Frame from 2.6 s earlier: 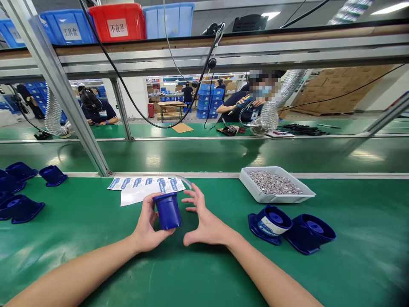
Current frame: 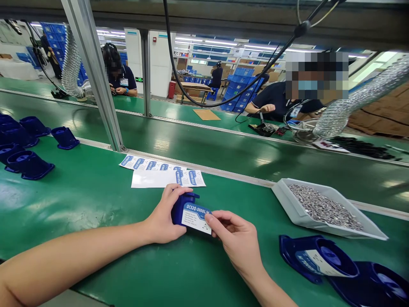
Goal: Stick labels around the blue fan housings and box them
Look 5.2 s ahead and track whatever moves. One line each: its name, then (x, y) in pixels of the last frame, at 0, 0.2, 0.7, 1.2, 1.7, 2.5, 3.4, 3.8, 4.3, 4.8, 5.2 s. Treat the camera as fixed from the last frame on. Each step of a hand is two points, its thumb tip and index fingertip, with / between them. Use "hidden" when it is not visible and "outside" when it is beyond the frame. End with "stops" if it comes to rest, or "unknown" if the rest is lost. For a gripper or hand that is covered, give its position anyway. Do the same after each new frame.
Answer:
blue fan housing: (185, 211) (185, 212) (185, 212) (185, 212) (185, 212) (185, 212) (189, 214) (192, 219) (191, 216) (193, 219) (192, 206)
blue and white label: (197, 218) (197, 218) (196, 218) (196, 218) (196, 218) (197, 218) (197, 220) (199, 226) (199, 221) (200, 226) (198, 207)
left hand: (181, 226)/(194, 192) (181, 226)/(194, 192) (181, 226)/(193, 193) (181, 226)/(193, 193) (181, 226)/(193, 192) (180, 226)/(193, 192) (180, 227)/(195, 198) (184, 228)/(206, 206) (189, 227)/(203, 202) (187, 225)/(206, 206) (194, 223)/(188, 184)
right hand: (205, 216)/(207, 218) (205, 216)/(207, 218) (204, 216)/(206, 218) (204, 215)/(206, 217) (204, 215)/(205, 218) (204, 214)/(206, 217) (203, 208)/(203, 195) (195, 212)/(197, 197) (185, 228)/(196, 197) (190, 220)/(197, 202) (187, 238)/(204, 188)

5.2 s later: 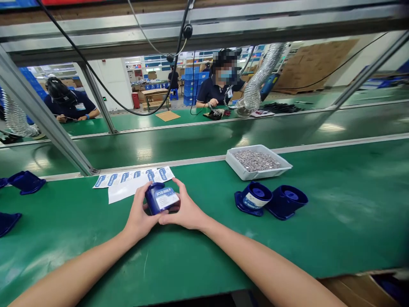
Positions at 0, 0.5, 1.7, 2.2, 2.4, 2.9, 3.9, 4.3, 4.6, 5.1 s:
blue fan housing: (162, 199) (168, 196) (158, 206) (157, 208) (158, 209) (160, 207) (160, 209) (164, 211) (167, 217) (165, 215)
blue and white label: (166, 198) (171, 194) (162, 206) (163, 208) (163, 212) (162, 208) (162, 212) (166, 213) (169, 223) (168, 219)
left hand: (167, 212)/(154, 182) (165, 211)/(155, 185) (160, 200)/(155, 194) (165, 212)/(162, 201) (165, 206)/(161, 201) (155, 193)/(159, 195) (153, 199)/(161, 191) (153, 206)/(163, 193) (158, 214)/(167, 196) (157, 207)/(163, 192)
right hand: (159, 225)/(170, 181) (169, 214)/(175, 172) (163, 212)/(161, 197) (164, 210)/(162, 197) (163, 204)/(163, 199) (160, 221)/(159, 200) (159, 222)/(156, 200) (155, 226)/(161, 210) (158, 216)/(162, 208) (172, 216)/(167, 205)

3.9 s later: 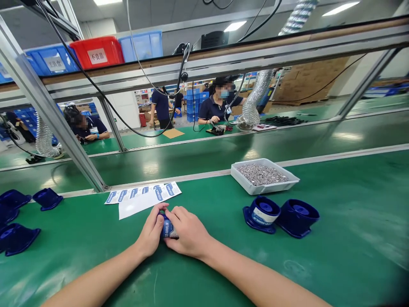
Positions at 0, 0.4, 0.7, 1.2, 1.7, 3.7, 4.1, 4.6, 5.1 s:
blue fan housing: (167, 225) (172, 227) (174, 233) (173, 231) (170, 221) (163, 214) (169, 213) (167, 221) (165, 218)
blue and white label: (169, 229) (173, 229) (177, 239) (176, 235) (174, 223) (162, 222) (170, 216) (166, 226) (161, 225)
left hand: (161, 214)/(168, 206) (161, 221)/(170, 208) (166, 229)/(175, 211) (165, 222)/(170, 207) (148, 209)/(160, 196) (175, 225)/(160, 201) (157, 216)/(159, 194) (156, 211)/(163, 200) (166, 218)/(166, 207)
right hand: (167, 239)/(164, 215) (163, 242)/(169, 226) (167, 231)/(169, 224) (180, 231)/(174, 221) (178, 214)/(167, 210) (173, 224)/(167, 202) (179, 212)/(167, 206) (173, 226)/(163, 214) (168, 225)/(166, 212)

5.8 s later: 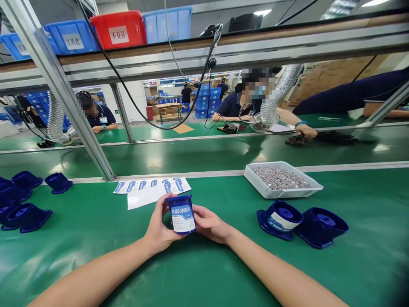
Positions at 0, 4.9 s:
left hand: (187, 233)/(170, 195) (67, 191)/(63, 183)

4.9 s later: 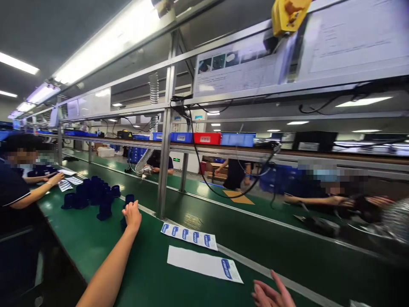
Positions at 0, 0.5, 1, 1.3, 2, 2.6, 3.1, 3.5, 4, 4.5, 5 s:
blue fan housing: (126, 222) outside outside outside (216, 283) (217, 290) (220, 293) (219, 295) stops
blue and white label: hidden (248, 271) (249, 258) (254, 262) (251, 288) (237, 304) outside outside stops
left hand: (140, 207)/(140, 201) outside unknown

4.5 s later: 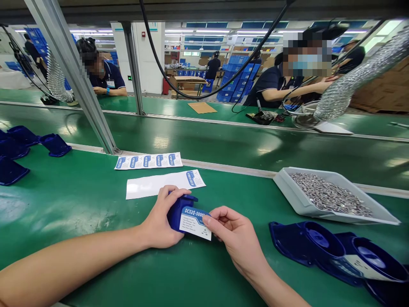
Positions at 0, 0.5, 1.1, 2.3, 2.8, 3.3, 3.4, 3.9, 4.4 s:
blue fan housing: (181, 213) (181, 213) (181, 213) (189, 221) (191, 226) (193, 198) (196, 204) (190, 211) (187, 212)
blue and white label: (196, 223) (195, 222) (195, 222) (199, 226) (200, 236) (199, 200) (197, 204) (195, 212) (193, 215)
left hand: (182, 228)/(192, 194) (182, 228)/(191, 193) (182, 229)/(191, 194) (182, 232)/(198, 203) (186, 227)/(202, 209) (196, 230)/(179, 188) (194, 229)/(179, 190) (185, 220)/(188, 198) (188, 222)/(184, 203)
right hand: (202, 215)/(208, 223) (202, 215)/(208, 223) (201, 214)/(208, 223) (183, 237)/(191, 201) (193, 221)/(195, 206) (189, 221)/(203, 183) (197, 224)/(200, 184) (193, 225)/(191, 193) (191, 229)/(189, 194)

